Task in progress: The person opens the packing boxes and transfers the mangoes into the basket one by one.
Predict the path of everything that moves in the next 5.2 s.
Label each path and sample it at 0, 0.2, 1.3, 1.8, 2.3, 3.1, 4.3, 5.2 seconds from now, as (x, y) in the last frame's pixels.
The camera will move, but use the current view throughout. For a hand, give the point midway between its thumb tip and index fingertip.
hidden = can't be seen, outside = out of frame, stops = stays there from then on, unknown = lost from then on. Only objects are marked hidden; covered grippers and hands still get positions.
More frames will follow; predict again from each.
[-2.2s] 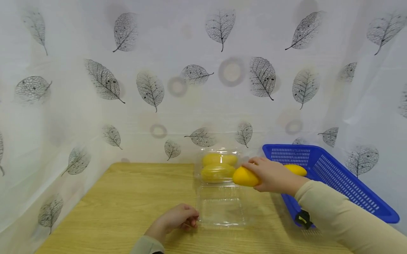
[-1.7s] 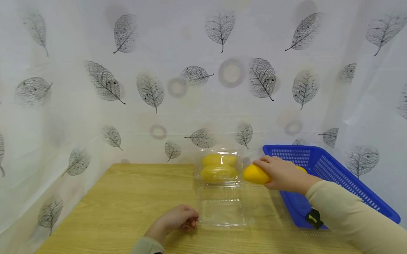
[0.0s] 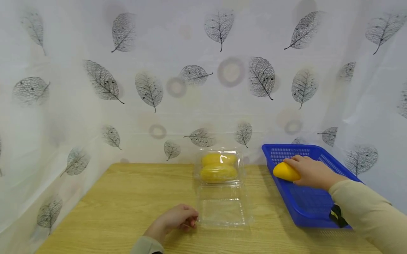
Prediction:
small orange-yellow mango: (287, 171) (290, 172) (295, 181) (292, 181) (296, 181) stops
clear plastic clamshell box: (221, 205) (221, 204) (223, 204) (223, 204) (218, 206) (181, 207) (145, 189) (144, 189)
left hand: (198, 218) (198, 218) (197, 218) (196, 218) (191, 218) (149, 218) (147, 182) (192, 179)
right hand: (289, 173) (290, 173) (292, 181) (291, 182) unknown

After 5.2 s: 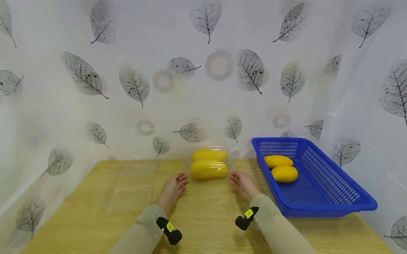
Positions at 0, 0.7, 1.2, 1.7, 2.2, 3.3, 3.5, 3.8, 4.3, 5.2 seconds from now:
clear plastic clamshell box: (209, 164) (207, 177) (209, 179) (210, 181) (210, 182) (210, 182) (209, 180) (209, 174) (208, 173) (208, 169)
large plump yellow mango: (209, 169) (207, 182) (209, 185) (208, 188) stops
large tapered yellow mango: (210, 155) (208, 167) (210, 169) (210, 172) (211, 172) (205, 173) stops
left hand: (182, 175) (181, 189) (183, 191) (184, 195) (183, 196) (182, 201) stops
right hand: (233, 172) (236, 184) (237, 190) (238, 193) (238, 196) (244, 178) (242, 170) (239, 153) (235, 141) (228, 153)

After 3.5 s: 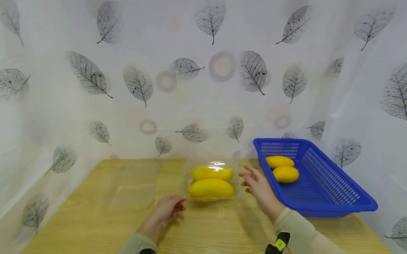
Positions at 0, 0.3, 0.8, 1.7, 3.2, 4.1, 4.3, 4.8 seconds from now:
clear plastic clamshell box: (212, 179) (212, 173) (211, 172) stops
large plump yellow mango: (211, 189) (211, 189) (211, 189) (211, 189) (211, 186) (215, 183) (215, 183) (217, 181)
right hand: (244, 170) (242, 153) (238, 141) (230, 153) (211, 185) (215, 182) (215, 181) (217, 179)

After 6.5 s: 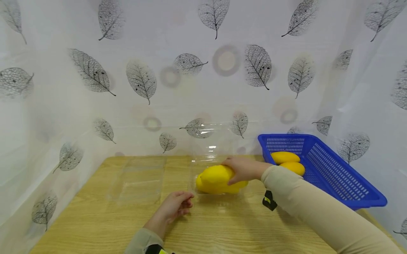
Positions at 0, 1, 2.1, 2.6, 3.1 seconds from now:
large plump yellow mango: (225, 176) (238, 170) (255, 161) (269, 160) (283, 160)
right hand: (224, 176) (237, 169) (254, 159) (269, 159) (283, 159)

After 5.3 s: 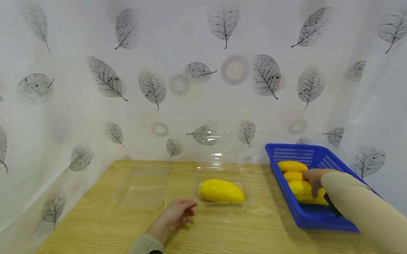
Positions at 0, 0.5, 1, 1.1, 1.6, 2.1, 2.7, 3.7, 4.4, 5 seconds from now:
large tapered yellow mango: (222, 191) (222, 191) (222, 191) (222, 191) (222, 191) (222, 191) (222, 191) (221, 188) (229, 171) (241, 168)

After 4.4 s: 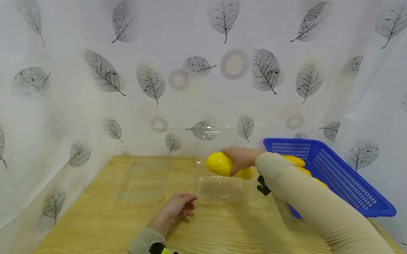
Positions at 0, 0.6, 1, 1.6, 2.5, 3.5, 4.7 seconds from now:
large tapered yellow mango: (229, 166) (240, 163) (246, 160) (255, 159) (279, 163) (300, 172) (316, 188)
right hand: (224, 166) (235, 161) (240, 160) (250, 157) (276, 162) (296, 170) (311, 185)

